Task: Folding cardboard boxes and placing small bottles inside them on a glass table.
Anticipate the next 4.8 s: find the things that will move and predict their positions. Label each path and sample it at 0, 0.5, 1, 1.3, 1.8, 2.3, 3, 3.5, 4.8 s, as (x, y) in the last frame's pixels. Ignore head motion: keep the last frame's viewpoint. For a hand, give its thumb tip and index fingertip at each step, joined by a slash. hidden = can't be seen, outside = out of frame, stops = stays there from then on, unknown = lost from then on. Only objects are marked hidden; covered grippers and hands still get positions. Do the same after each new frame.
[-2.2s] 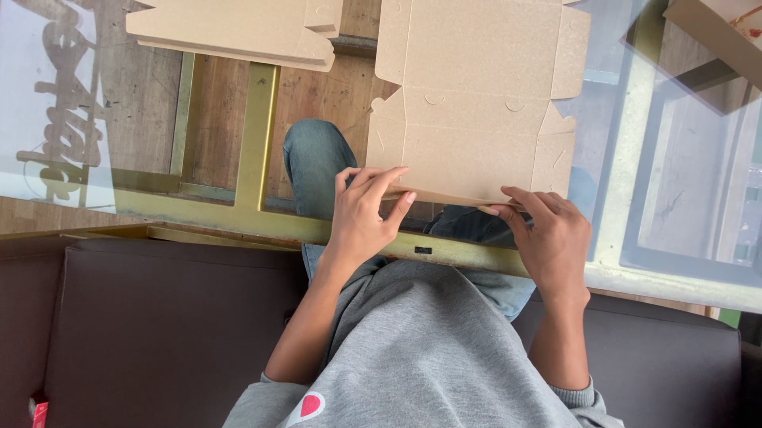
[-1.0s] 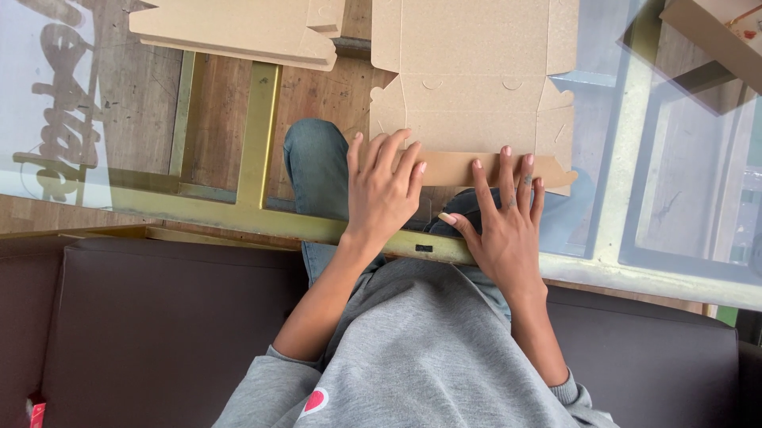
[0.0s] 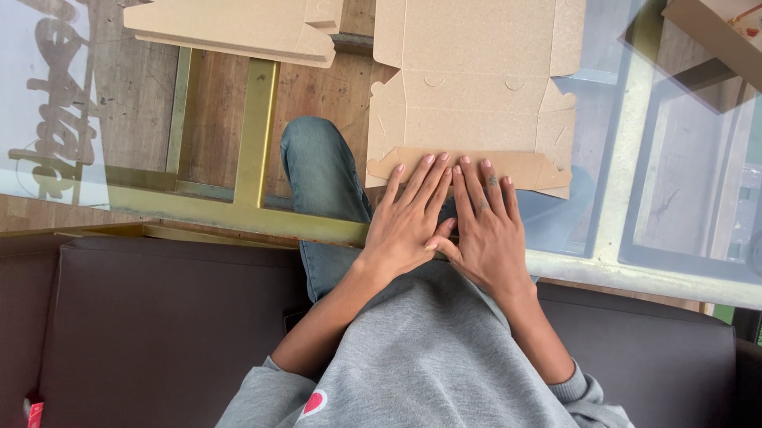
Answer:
left hand: (456, 220)/(452, 168) (461, 222)/(451, 167) (471, 222)/(466, 167) (474, 224)/(470, 169) (453, 219)/(431, 166) (440, 218)/(425, 165) (448, 213)/(428, 165) (482, 228)/(489, 176) (444, 215)/(427, 155)
right hand: (418, 248)/(455, 170) (466, 229)/(510, 166) (438, 245)/(473, 172) (440, 234)/(476, 168) (433, 227)/(475, 168) (400, 244)/(438, 169) (456, 228)/(501, 170) (458, 234)/(498, 171) (430, 226)/(464, 164)

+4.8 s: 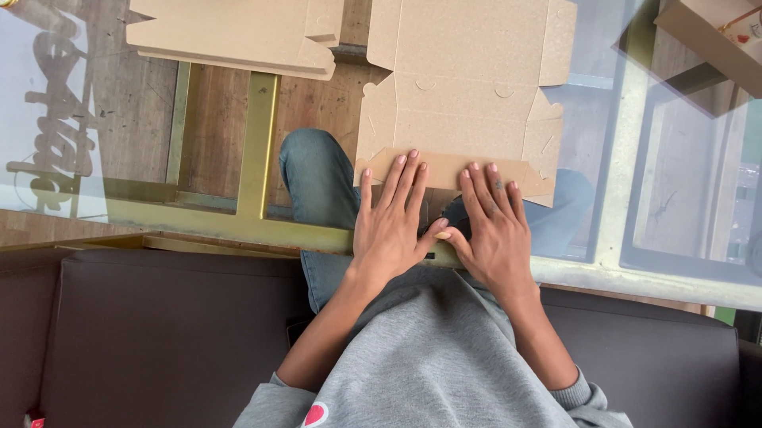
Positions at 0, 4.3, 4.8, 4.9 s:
flat brown cardboard box blank: (463, 86) (479, 82) stops
left hand: (446, 222)/(428, 164) (464, 231)/(445, 172) stops

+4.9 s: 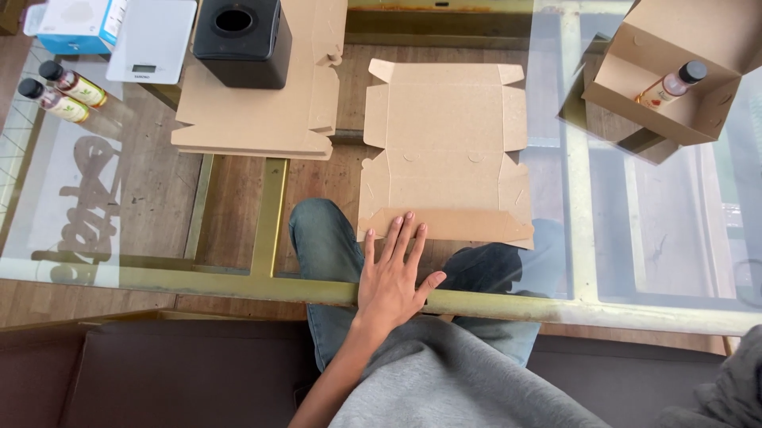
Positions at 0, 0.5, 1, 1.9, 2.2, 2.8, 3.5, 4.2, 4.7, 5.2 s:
flat brown cardboard box blank: (444, 153) (449, 126) (458, 79) stops
left hand: (447, 275)/(426, 226) (446, 241)/(429, 195) (446, 189)/(438, 151) (427, 159)/(424, 159) (430, 165)/(436, 157) (437, 177)/(438, 162) (436, 178)/(439, 159) (436, 177)/(439, 160) (438, 185)/(439, 164) (423, 169)/(424, 158)

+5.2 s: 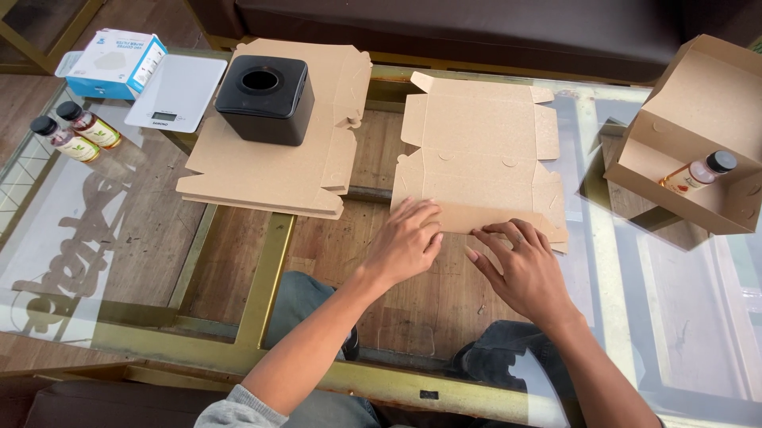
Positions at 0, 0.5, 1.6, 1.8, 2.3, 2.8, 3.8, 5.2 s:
left hand: (440, 237)/(442, 226) (443, 232)/(444, 222) (465, 246)/(450, 218) (472, 258)/(469, 227) (462, 252)/(455, 229) (445, 239)/(449, 230) stops
right hand: (471, 254)/(476, 236) (445, 277)/(453, 231) (464, 262)/(478, 233) (465, 270)/(478, 234) (468, 267)/(477, 235) (463, 266)/(474, 231) (482, 245)/(499, 241) (469, 244)/(486, 240)

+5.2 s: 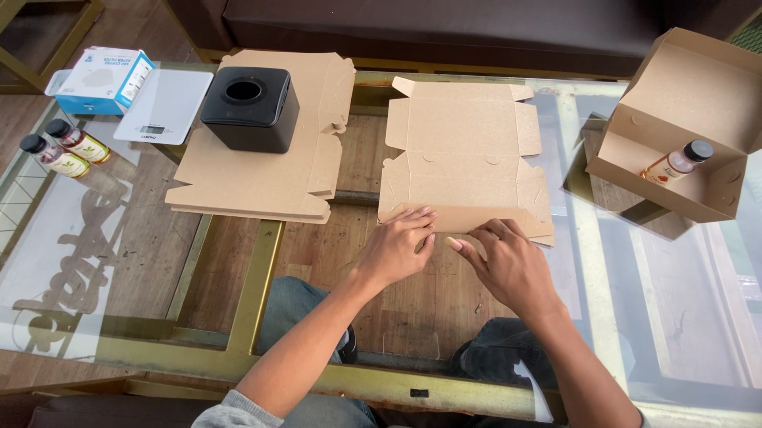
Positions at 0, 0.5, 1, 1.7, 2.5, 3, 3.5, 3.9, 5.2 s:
left hand: (433, 237)/(438, 228) (434, 238)/(437, 228) (449, 248)/(452, 233) (431, 243)/(437, 235) (418, 230)/(429, 223) (418, 232)/(434, 224) (417, 231)/(431, 223) (418, 232)/(432, 223) (425, 221)/(414, 224)
right hand: (454, 243)/(472, 239) (480, 232)/(495, 235) (449, 258)/(460, 233) (456, 245)/(463, 234) (440, 259)/(452, 223) (445, 251)/(461, 231) (485, 229)/(496, 236) (459, 247)/(479, 228) (435, 259)/(448, 220)

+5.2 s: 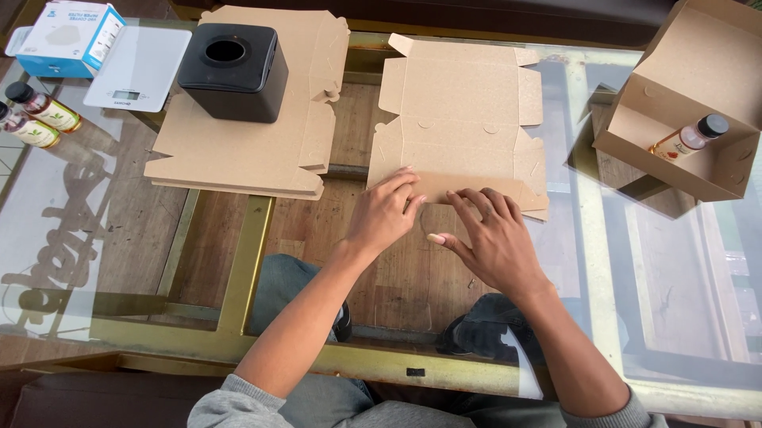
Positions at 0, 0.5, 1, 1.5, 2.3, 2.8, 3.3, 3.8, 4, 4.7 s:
left hand: (423, 198)/(412, 201) (423, 200)/(413, 198) (422, 199)/(421, 199) (448, 224)/(446, 197) (414, 197)/(411, 166) (417, 211)/(410, 214) (419, 211)/(418, 211) (414, 183)/(425, 175) (412, 183)/(423, 180) (426, 207)/(426, 181)
right hand: (433, 238)/(447, 198) (448, 226)/(465, 207) (465, 223)/(486, 207) (430, 244)/(445, 202) (487, 207)/(514, 171) (481, 226)/(505, 212) (482, 219)/(500, 212) (501, 196)/(506, 186) (501, 194)/(514, 180) (456, 224)/(474, 179)

